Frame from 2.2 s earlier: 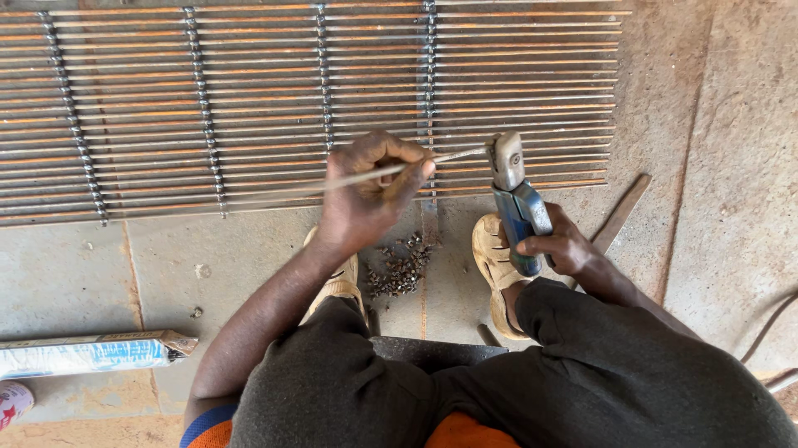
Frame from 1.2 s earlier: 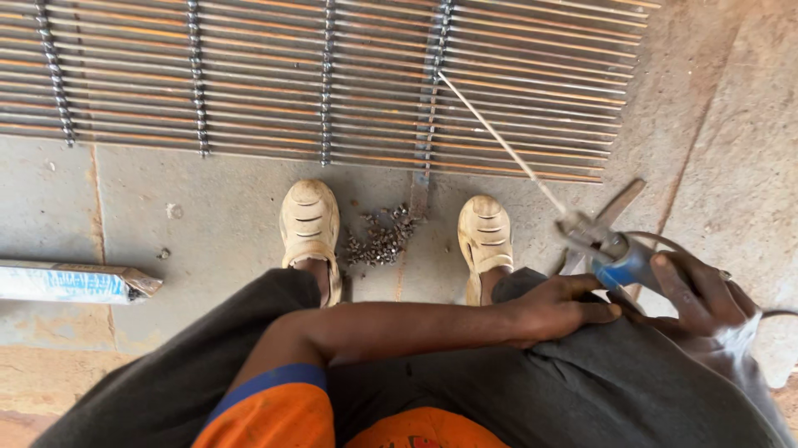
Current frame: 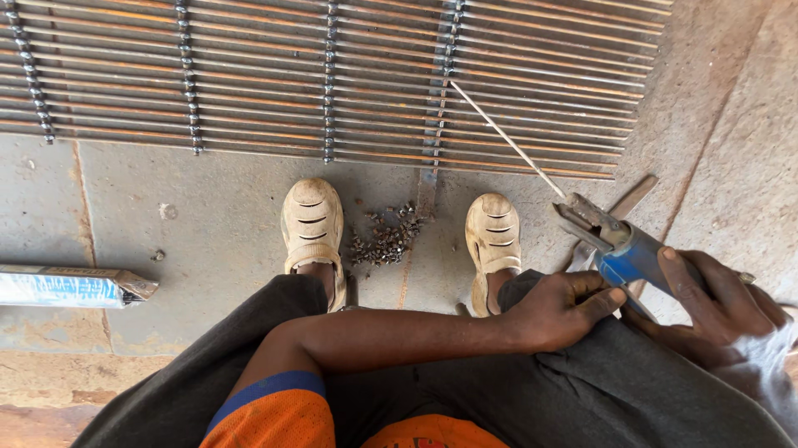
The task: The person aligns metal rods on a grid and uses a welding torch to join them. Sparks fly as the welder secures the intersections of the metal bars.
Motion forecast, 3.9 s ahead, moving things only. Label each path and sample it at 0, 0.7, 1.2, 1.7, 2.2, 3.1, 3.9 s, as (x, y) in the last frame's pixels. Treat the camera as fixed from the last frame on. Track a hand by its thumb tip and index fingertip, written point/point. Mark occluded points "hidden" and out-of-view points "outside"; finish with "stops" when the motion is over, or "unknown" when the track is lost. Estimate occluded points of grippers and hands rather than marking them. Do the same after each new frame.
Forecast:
blue electrode holder: (627, 253) (642, 149) (631, 128) (643, 127) (653, 160) (663, 172) (666, 172)
welding electrode rod: (506, 139) (616, 16) outside outside (625, 2) (634, 13) (635, 15)
left hand: (620, 296)/(620, 300) (624, 213)/(606, 170) (627, 189)/(607, 151) (638, 197)/(613, 149) (648, 228)/(621, 177) (652, 246)/(629, 189) (657, 250)/(634, 193)
right hand: (647, 321)/(630, 286) (617, 189)/(685, 159) (609, 166)/(678, 130) (619, 171)/(694, 132) (630, 195)/(705, 167) (634, 214)/(711, 181) (633, 218)/(708, 191)

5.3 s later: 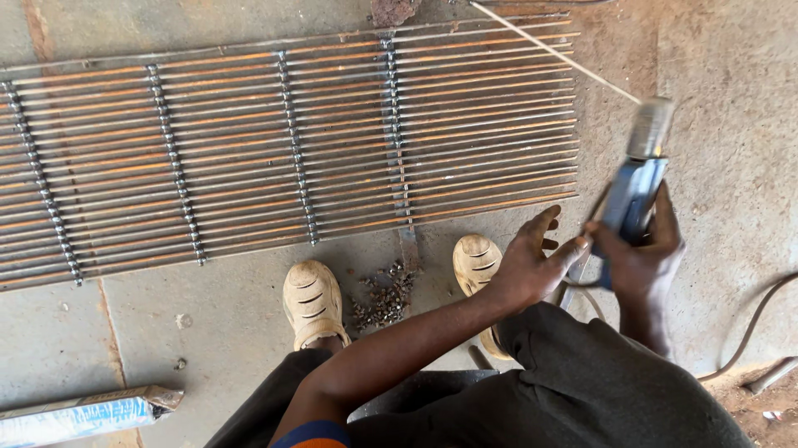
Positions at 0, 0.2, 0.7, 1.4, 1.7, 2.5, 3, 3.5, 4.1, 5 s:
blue electrode holder: (638, 184) (550, 204) (600, 182) (641, 178) (609, 186) (604, 190) (571, 237) (572, 240) (581, 263) (573, 261)
welding electrode rod: (556, 52) (478, 84) (527, 55) (583, 55) (545, 61) (541, 72) (467, 125) (449, 145) (457, 182) (452, 182)
left hand: (584, 244)/(553, 210) (581, 246)/(557, 211) (599, 250)/(574, 203) (608, 259)/(575, 199) (605, 257)/(575, 200) (606, 262)/(579, 197) (597, 298)/(567, 249) (603, 305)/(568, 253) (605, 317)/(587, 299) (597, 310)/(577, 287)
right hand: (601, 218)/(636, 183) (571, 227)/(591, 194) (568, 224)/(639, 187) (596, 220)/(642, 185) (597, 216)/(650, 190) (596, 229)/(641, 201) (579, 265)/(609, 230) (604, 273)/(612, 224) (619, 327)/(618, 254) (603, 309)/(606, 250)

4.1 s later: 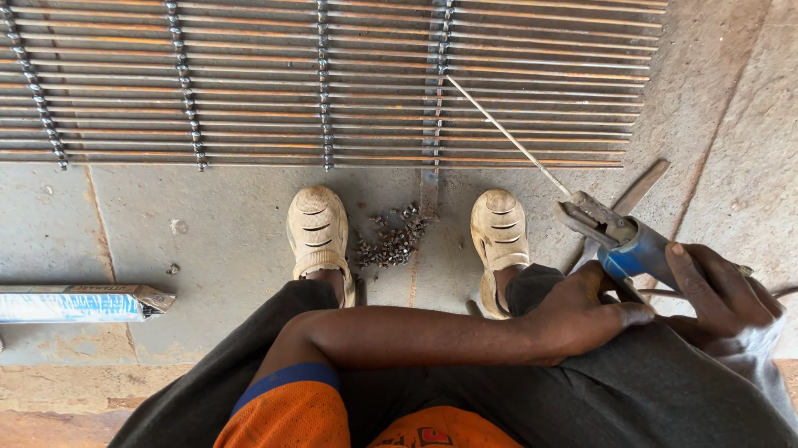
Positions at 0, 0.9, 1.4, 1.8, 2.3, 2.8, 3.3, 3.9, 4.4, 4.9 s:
welding electrode rod: (507, 136) (502, 135) (514, 150) (510, 148) (509, 147) (507, 144) (504, 144) (507, 151) stops
left hand: (649, 312)/(626, 288) (641, 303)/(617, 273) (640, 305)/(620, 284) (636, 304)/(615, 283) (635, 302)/(612, 279) (640, 307)/(620, 284) (639, 305)/(615, 280) (636, 303)/(616, 286) (633, 301)/(611, 282) (635, 302)/(618, 280)
right hand: (651, 321)/(678, 246) (638, 300)/(664, 239) (634, 293)/(660, 240) (634, 293)/(659, 238) (626, 303)/(654, 241) (644, 315)/(667, 249) (634, 318)/(659, 246) (629, 303)/(658, 240) (631, 314)/(656, 242) (632, 304)/(656, 243)

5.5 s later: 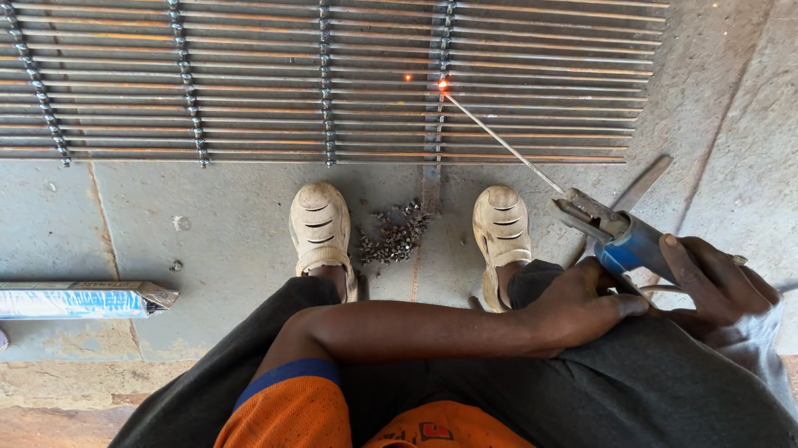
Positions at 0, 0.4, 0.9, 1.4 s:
right hand: (654, 322)/(671, 241) (652, 314)/(667, 239) (644, 307)/(664, 238) (642, 308)/(661, 237)

